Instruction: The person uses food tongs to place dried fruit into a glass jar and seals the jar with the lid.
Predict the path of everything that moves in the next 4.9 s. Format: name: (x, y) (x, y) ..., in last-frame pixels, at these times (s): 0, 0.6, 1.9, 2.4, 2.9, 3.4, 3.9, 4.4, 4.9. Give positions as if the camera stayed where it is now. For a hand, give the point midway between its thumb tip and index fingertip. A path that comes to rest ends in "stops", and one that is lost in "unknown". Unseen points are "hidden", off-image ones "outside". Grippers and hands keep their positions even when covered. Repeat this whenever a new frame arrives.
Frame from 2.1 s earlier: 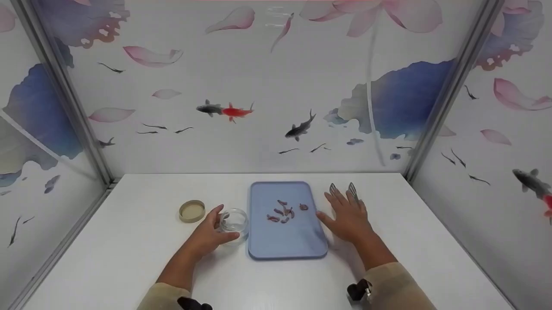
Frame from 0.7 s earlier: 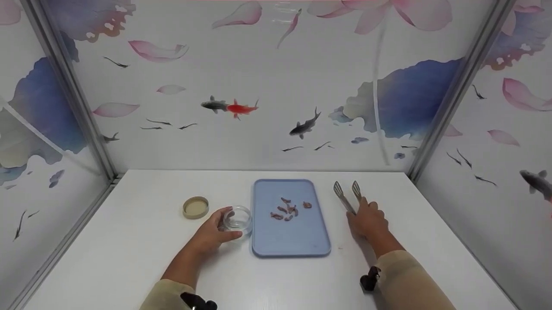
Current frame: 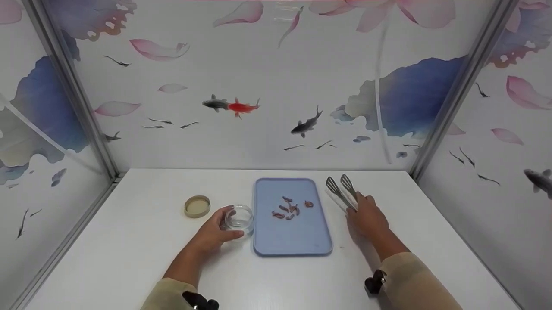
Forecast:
metal food tongs: (345, 195) (328, 198) (322, 206) (317, 202) (300, 197) (276, 200) (257, 210) stops
right hand: (356, 201) (339, 204) (331, 216) (328, 211) (311, 205) (287, 208) (272, 217) stops

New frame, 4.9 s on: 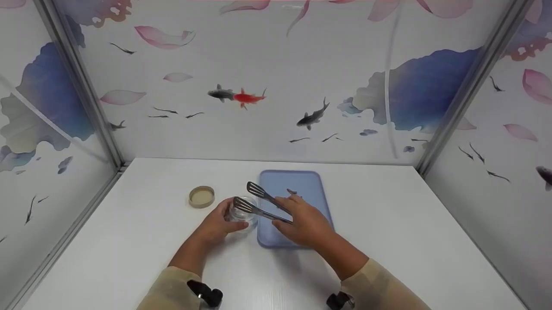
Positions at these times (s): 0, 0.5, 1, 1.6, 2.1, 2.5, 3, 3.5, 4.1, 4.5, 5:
metal food tongs: (263, 204) (284, 198) (306, 199) (316, 200) (319, 204) (321, 205) (323, 205) (323, 203) (318, 198) (309, 198) (291, 200)
right hand: (278, 210) (299, 206) (320, 206) (330, 209) (335, 213) (335, 214) (336, 214) (336, 212) (330, 208) (321, 207) (305, 211)

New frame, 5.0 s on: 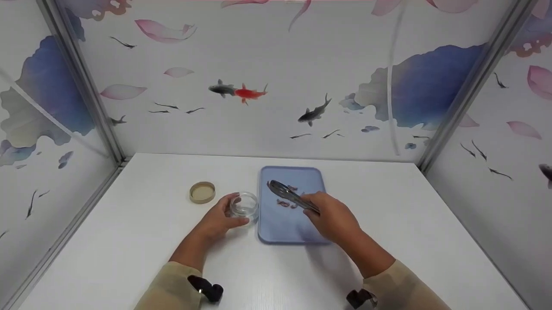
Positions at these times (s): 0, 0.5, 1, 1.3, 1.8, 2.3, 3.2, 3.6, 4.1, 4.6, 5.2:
metal food tongs: (292, 196) (275, 200) (268, 201) (267, 202) (270, 199) (292, 194) (312, 195) (316, 197) (318, 197) (321, 197) (323, 196)
right hand: (306, 207) (289, 210) (282, 210) (281, 209) (284, 208) (306, 202) (326, 204) (331, 206) (331, 206) stops

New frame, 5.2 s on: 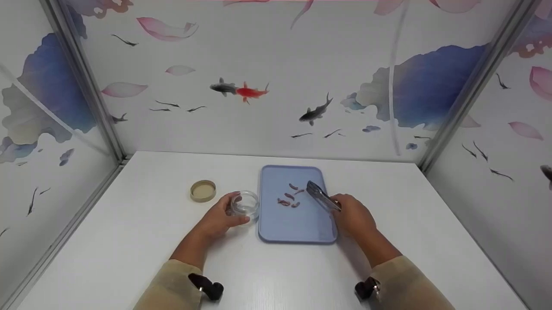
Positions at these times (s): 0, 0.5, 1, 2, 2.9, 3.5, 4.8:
metal food tongs: (323, 195) (318, 190) (302, 191) (270, 200) (262, 200) (280, 195) (312, 193)
right hand: (336, 206) (330, 202) (315, 202) (284, 210) (277, 209) (294, 204) (327, 203)

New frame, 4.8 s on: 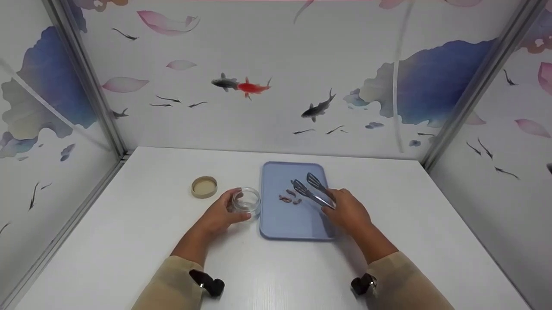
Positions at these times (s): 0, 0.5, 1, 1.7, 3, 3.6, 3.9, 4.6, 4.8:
metal food tongs: (314, 190) (316, 192) (319, 193) (320, 190) (324, 199) (326, 198) (326, 193) (305, 195) (299, 195)
thin dried fruit strip: (303, 190) (303, 190) (303, 190) (303, 190) hidden (307, 192) (306, 185) (280, 185) (273, 185)
right hand: (329, 200) (329, 202) (330, 204) (332, 201) (338, 209) (339, 210) (338, 205) (318, 206) (312, 207)

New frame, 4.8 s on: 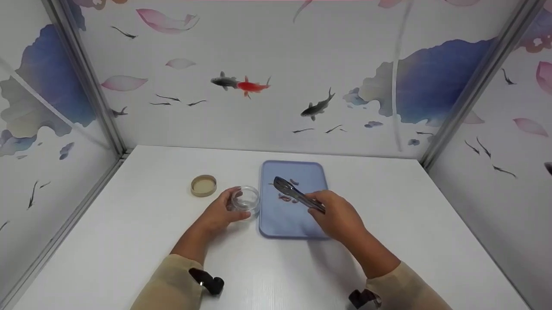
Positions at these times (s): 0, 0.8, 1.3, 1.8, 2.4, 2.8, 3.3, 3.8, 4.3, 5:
metal food tongs: (298, 194) (274, 196) (270, 197) (268, 196) (284, 185) (299, 179) (308, 177) (308, 183) stops
thin dried fruit strip: (273, 183) (246, 187) (244, 187) hidden hidden hidden hidden hidden hidden hidden
right hand: (311, 205) (288, 207) (284, 207) (282, 206) (297, 194) (310, 187) (321, 185) (321, 191) stops

